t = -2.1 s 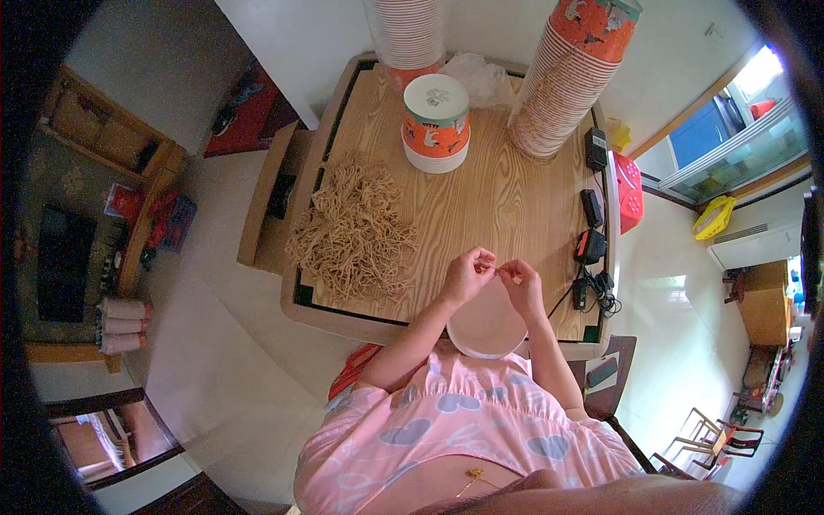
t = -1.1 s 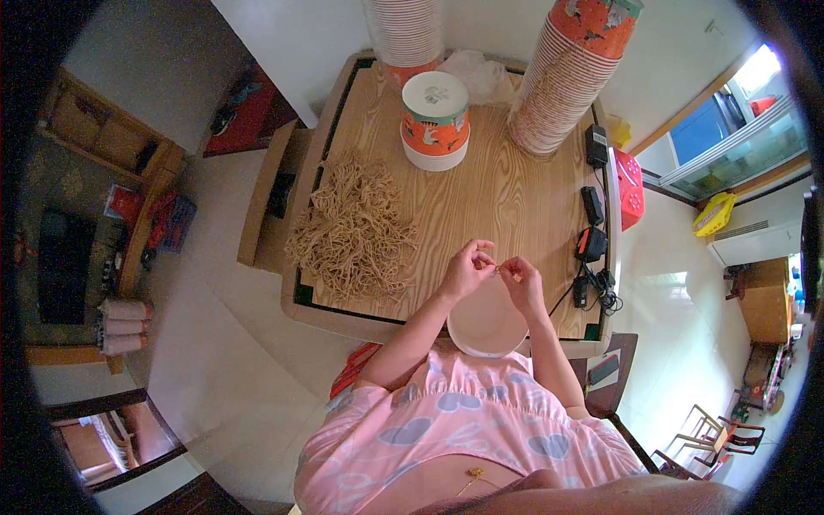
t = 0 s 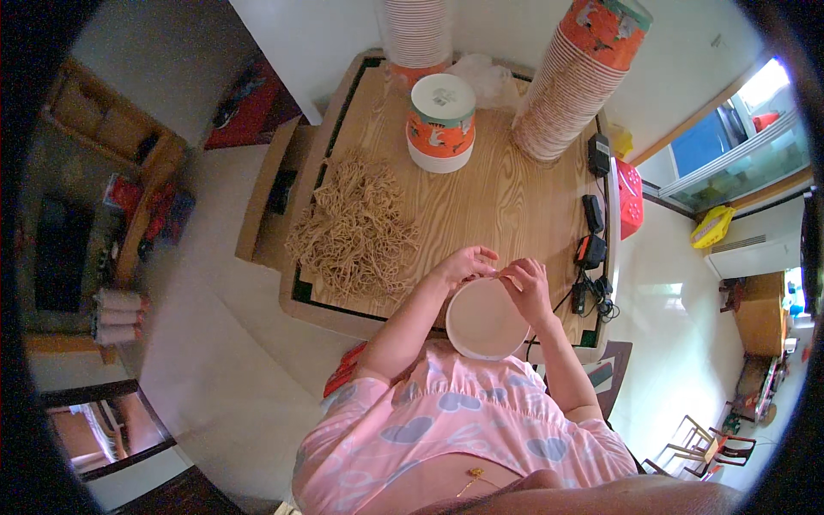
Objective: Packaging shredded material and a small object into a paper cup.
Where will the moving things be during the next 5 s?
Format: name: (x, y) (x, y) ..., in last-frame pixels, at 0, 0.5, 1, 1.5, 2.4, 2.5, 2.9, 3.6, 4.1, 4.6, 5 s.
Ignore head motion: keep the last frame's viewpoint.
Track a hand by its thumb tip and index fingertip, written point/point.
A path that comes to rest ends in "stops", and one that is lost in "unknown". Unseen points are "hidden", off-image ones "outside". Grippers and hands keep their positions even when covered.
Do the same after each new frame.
left hand: (494, 271)/(496, 258) (493, 270)/(494, 256) (497, 272)/(495, 264) (494, 265)/(494, 264) (493, 270)/(492, 264) (492, 268)/(492, 263) (488, 264)/(487, 265) (491, 269)/(492, 265) (487, 260)/(490, 253) (489, 253)/(486, 252) (490, 249)/(487, 248)
right hand: (505, 279)/(504, 274) (501, 272)/(504, 268) (500, 261)/(502, 271) (500, 262)/(498, 271) (493, 269)/(496, 266) (495, 270)/(495, 267) (496, 271)/(498, 268) (496, 270)/(501, 269) (496, 266)/(498, 265) (494, 265)/(498, 266) (495, 256)/(493, 262)

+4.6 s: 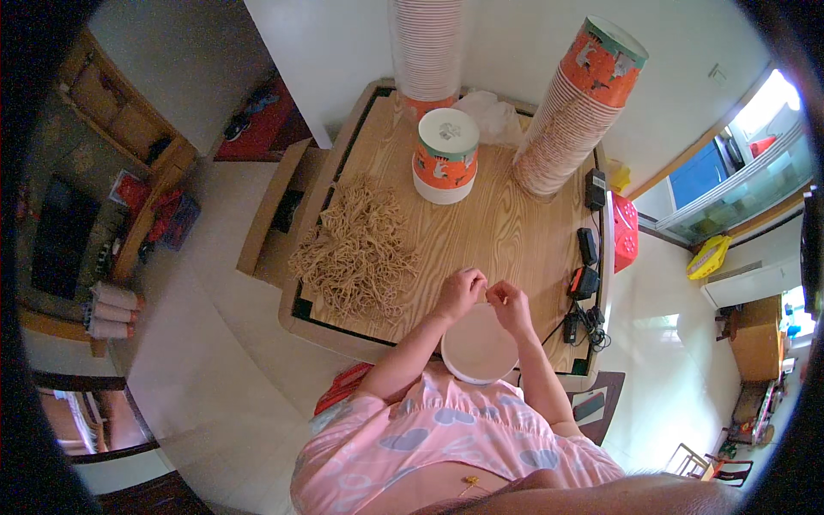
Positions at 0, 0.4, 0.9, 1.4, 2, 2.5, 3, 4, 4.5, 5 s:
orange paper cup with white interior: (480, 342) (483, 342) (482, 340) (479, 339) (476, 324) (474, 345) (482, 341) (489, 339) (487, 310) (468, 331)
thin tan twine strand: (485, 290) (487, 287) (486, 281) (476, 284) (488, 298) (486, 304) (487, 320) stops
left hand: (485, 282)/(482, 281) (486, 279)/(483, 277) (482, 276)/(479, 274) (463, 270)/(462, 272) (483, 299)/(482, 300) (480, 299)/(479, 301) (478, 316)/(475, 316) (480, 305)/(476, 302) (453, 297)/(450, 297) (484, 292)/(481, 290)
right hand: (489, 294)/(493, 295) (491, 285)/(489, 292) (493, 282)/(490, 287) (489, 294)/(489, 301) (493, 300)/(491, 303) (497, 312)/(499, 309) (495, 328)/(495, 322) (502, 321)/(502, 313) (523, 317)/(530, 304) (484, 360)/(494, 368)

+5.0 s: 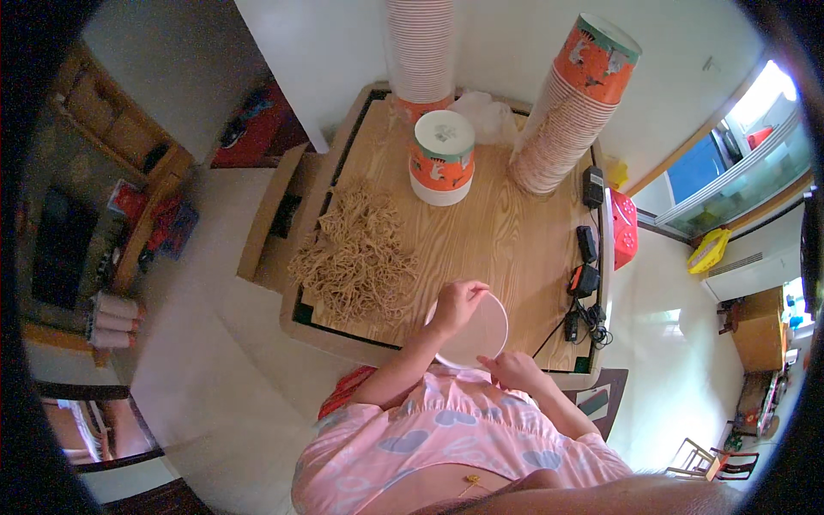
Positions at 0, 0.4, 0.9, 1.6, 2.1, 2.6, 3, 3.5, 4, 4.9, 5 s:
orange paper cup with white interior: (470, 331) (461, 330) (465, 329) (466, 330) (466, 330) (464, 330) (464, 330) (457, 318) stops
thin tan twine strand: (491, 316) (490, 317) (497, 303) (498, 299) (495, 306) (495, 307) (481, 305) (482, 294) (483, 295) (483, 285) (486, 285)
left hand: (484, 291)/(481, 290) (492, 326)/(481, 314) (465, 339)/(465, 322) (494, 302)/(492, 300) (490, 310)/(491, 309) (490, 311)/(488, 306) (481, 313)/(480, 311) (472, 293)/(470, 295) (475, 293)/(471, 292) (475, 290)/(472, 286) (478, 294)/(476, 283)
right hand: (486, 360)/(496, 368) (493, 314)/(487, 315) (523, 282)/(520, 283) (505, 298)/(503, 299) (500, 313)/(500, 300) (503, 311)/(504, 308) (487, 297)/(487, 288) (493, 304)/(492, 292) (493, 304)/(492, 292) (486, 281)/(482, 285) (491, 282)/(488, 285)

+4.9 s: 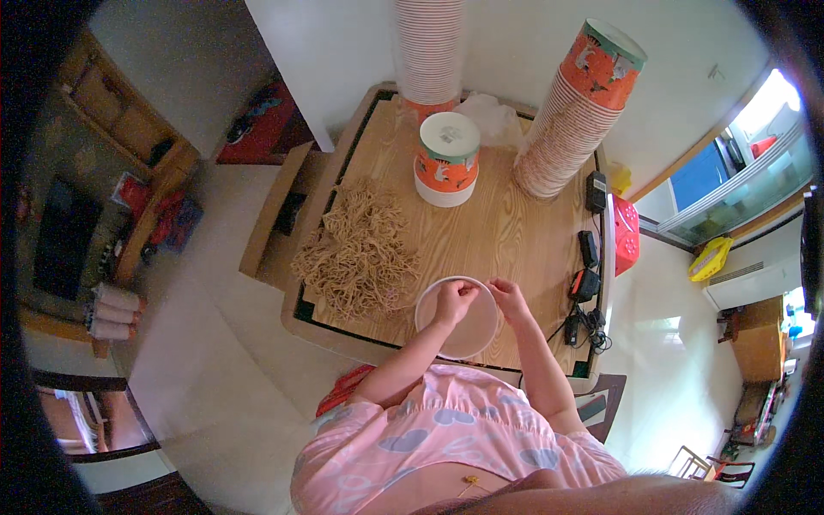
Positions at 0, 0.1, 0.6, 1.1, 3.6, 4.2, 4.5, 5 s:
orange paper cup with white interior: (458, 318) (460, 318) (465, 334) (474, 338) (483, 339) stops

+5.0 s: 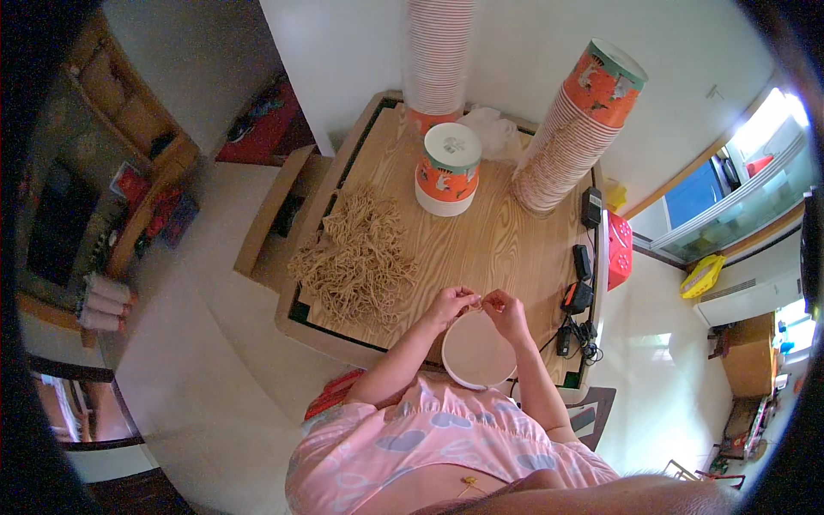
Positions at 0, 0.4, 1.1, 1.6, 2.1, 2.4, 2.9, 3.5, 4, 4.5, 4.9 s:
thin tan twine strand: (479, 306) (478, 309) (478, 313) (477, 321) (477, 322) (477, 323) (478, 316) (477, 329) (476, 337) (476, 331) (476, 331)
left hand: (476, 296)/(476, 297) (478, 298)/(478, 298) (479, 296)/(480, 297) (479, 299)/(478, 300) (480, 305)/(475, 305) (478, 306)/(473, 306) (478, 305)/(475, 306) (475, 309)/(472, 309) (472, 314)/(467, 311) (471, 307)/(473, 306) (473, 303)/(472, 300)

